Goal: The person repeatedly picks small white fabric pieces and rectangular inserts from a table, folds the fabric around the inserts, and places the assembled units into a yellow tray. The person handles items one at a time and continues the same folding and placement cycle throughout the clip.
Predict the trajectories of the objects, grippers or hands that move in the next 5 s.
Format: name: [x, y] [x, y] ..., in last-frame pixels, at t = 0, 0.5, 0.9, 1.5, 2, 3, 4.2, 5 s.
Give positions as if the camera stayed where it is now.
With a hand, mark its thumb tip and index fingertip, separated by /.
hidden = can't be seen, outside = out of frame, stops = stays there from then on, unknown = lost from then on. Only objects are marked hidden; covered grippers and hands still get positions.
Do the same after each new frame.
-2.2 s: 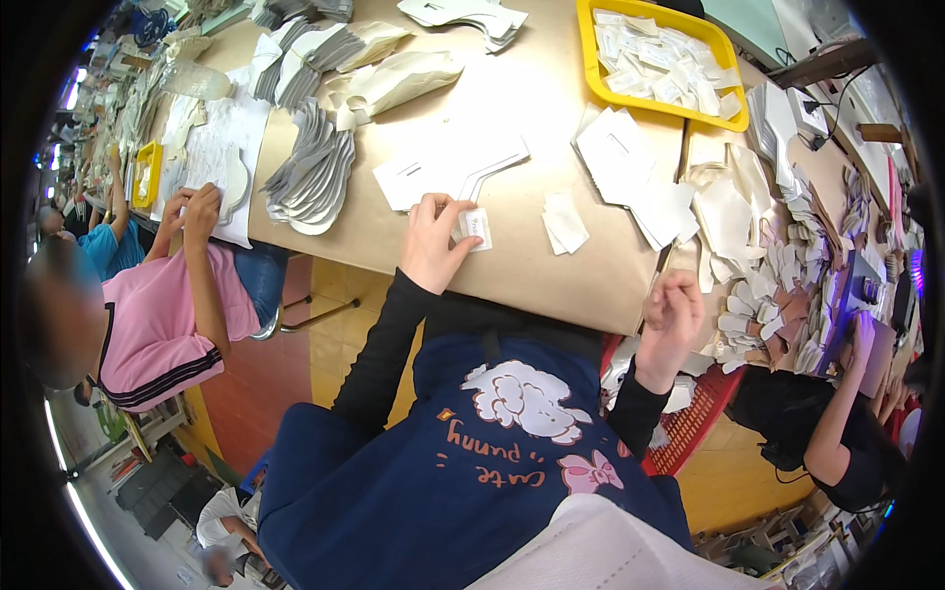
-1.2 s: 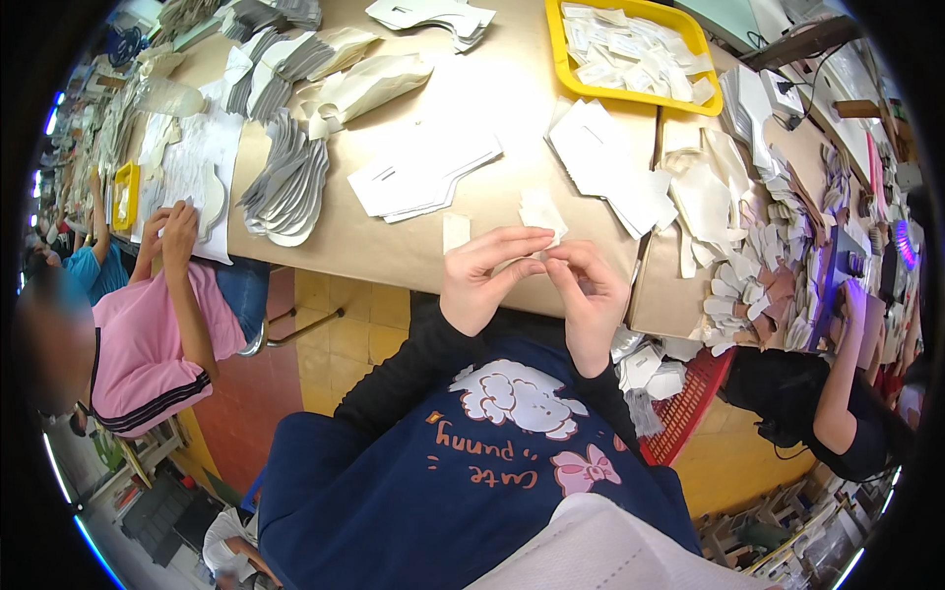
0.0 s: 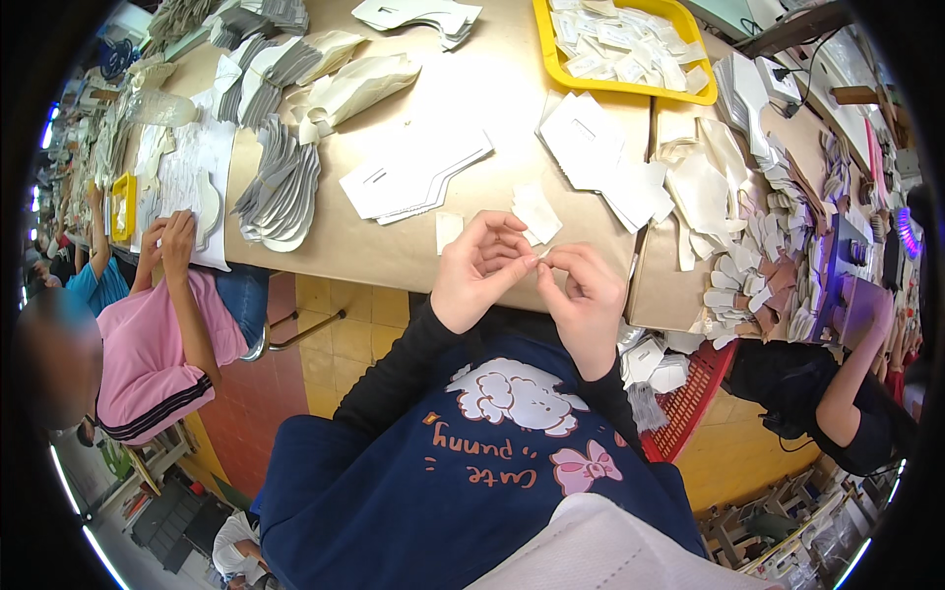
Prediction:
small white fabric label: [540, 255] [532, 257] [533, 245] [501, 197] [534, 211] stops
small white fabric label: [447, 229] [447, 229] [447, 229] [453, 238] [456, 244] [569, 289] [562, 282] [560, 262]
left hand: [531, 263]/[521, 230] [521, 256]/[504, 225] [517, 224]/[476, 211] [507, 193]/[498, 178] [451, 250]/[452, 219] [550, 278]/[567, 261] [537, 286]/[561, 268] [548, 273]/[543, 218]
right hand: [545, 271]/[548, 265] [528, 265]/[534, 268] [549, 272]/[555, 282] [609, 316]/[621, 317] [549, 284]/[543, 267] [569, 273]/[562, 274] [562, 292]/[560, 285] [560, 274]/[561, 269]

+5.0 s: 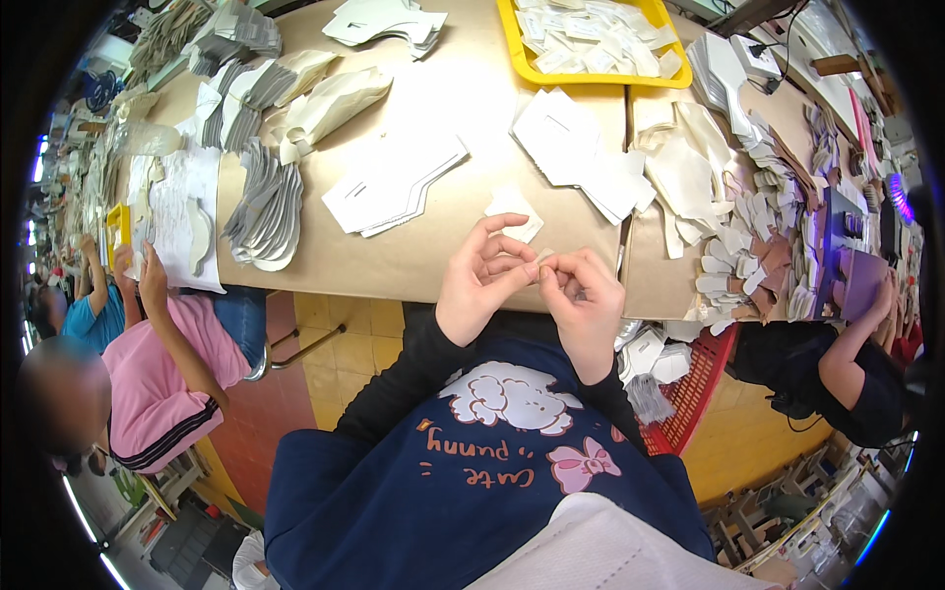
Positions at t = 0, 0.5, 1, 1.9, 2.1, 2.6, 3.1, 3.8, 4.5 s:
small white fabric label: [540, 261] [530, 255] [516, 248] [512, 212] stops
small white fabric label: hidden hidden hidden hidden hidden hidden hidden [566, 103] [580, 243]
small white fabric label: hidden hidden hidden hidden hidden hidden [588, 21] [543, 61] [508, 262]
left hand: [531, 272]/[522, 218] [502, 255]/[484, 228] [487, 247]/[464, 231] [480, 171]/[485, 148] [521, 117]/[530, 97] [588, 49]/[577, 32] [592, 26]/[584, 15] [535, 55]/[533, 55] [532, 249]/[541, 223]
right hand: [544, 272]/[545, 268] [536, 277]/[542, 270] [554, 267]/[562, 270] [626, 253]/[623, 252] [620, 256]/[614, 256] [623, 254]/[617, 250] [637, 254]/[637, 249] [623, 243]/[631, 224] [576, 255]/[584, 235]

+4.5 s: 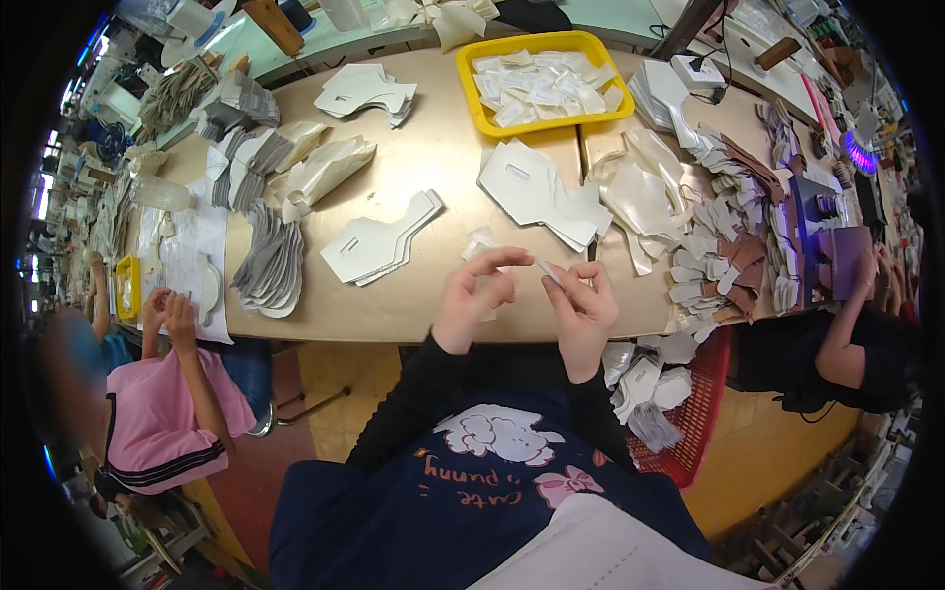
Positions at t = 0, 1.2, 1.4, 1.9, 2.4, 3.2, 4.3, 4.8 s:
small white fabric label: [548, 271] [536, 297] [536, 297] [536, 294] [539, 302] [539, 308] [515, 296] [486, 254]
small white fabric label: [484, 295] hidden hidden hidden hidden hidden hidden [461, 292]
left hand: [503, 281]/[510, 257] [514, 307]/[541, 272] [513, 307]/[542, 272] [511, 305]/[540, 268] [514, 310]/[545, 275] [516, 313]/[547, 281] [492, 292]/[492, 289] [463, 252]/[464, 225]
right hand: [546, 283]/[550, 264] [539, 308]/[536, 307] [539, 307]/[537, 309] [539, 305]/[537, 304] [538, 306]/[538, 305] [539, 311]/[535, 308] [558, 294]/[559, 300] [630, 306]/[634, 305]

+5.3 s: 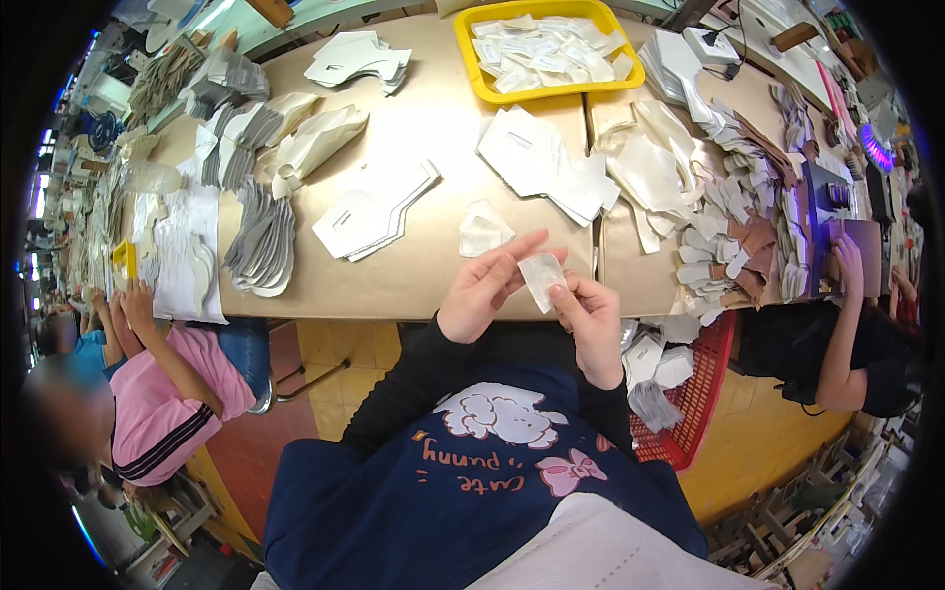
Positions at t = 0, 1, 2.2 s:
left hand: [509, 257]/[534, 226] [529, 296]/[550, 270] [535, 297]/[551, 269]

